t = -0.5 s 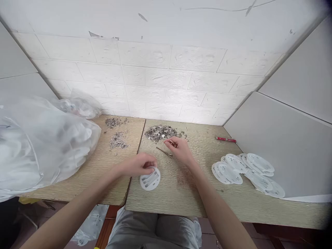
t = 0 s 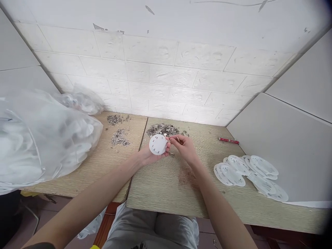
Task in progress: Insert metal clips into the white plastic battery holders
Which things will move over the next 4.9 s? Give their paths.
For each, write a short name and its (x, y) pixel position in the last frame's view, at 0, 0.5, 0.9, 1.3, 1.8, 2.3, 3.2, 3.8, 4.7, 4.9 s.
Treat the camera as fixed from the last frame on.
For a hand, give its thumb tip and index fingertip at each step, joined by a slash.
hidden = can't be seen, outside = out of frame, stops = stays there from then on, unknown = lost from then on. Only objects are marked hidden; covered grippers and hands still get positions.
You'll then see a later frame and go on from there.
round white plastic battery holder: (158, 145) (158, 141) (158, 160) (158, 162) (160, 157) (163, 148) (172, 142) (237, 174) (229, 171) (226, 169)
stack of white plastic battery holders: (229, 174) (229, 174) (229, 174) (229, 174) (229, 174) (229, 174) (229, 174) (229, 174) (222, 171) (219, 170)
left hand: (166, 140)/(168, 140) (164, 138)/(165, 139) (159, 152)/(161, 155) (158, 156)/(163, 158) (164, 150)/(165, 151) (163, 140)/(160, 142) (161, 134)/(161, 135) (161, 139)/(163, 140) (162, 140)/(163, 141) (165, 141)/(165, 142)
right hand: (170, 138)/(167, 140) (171, 136)/(168, 139) (171, 136)/(169, 140) (167, 139)/(168, 145) (169, 141)/(167, 143) (166, 141)/(166, 142) (168, 147)/(172, 134) (228, 171)/(234, 167) (215, 174)/(226, 167) (213, 174)/(223, 167)

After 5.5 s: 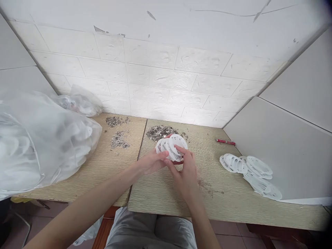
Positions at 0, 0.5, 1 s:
round white plastic battery holder: (178, 146) (177, 149) (183, 154)
left hand: (170, 152)/(177, 142) (169, 158)/(175, 144) (171, 166)/(176, 143)
right hand: (166, 158)/(172, 147) (178, 160)/(179, 158) (189, 155)/(192, 154)

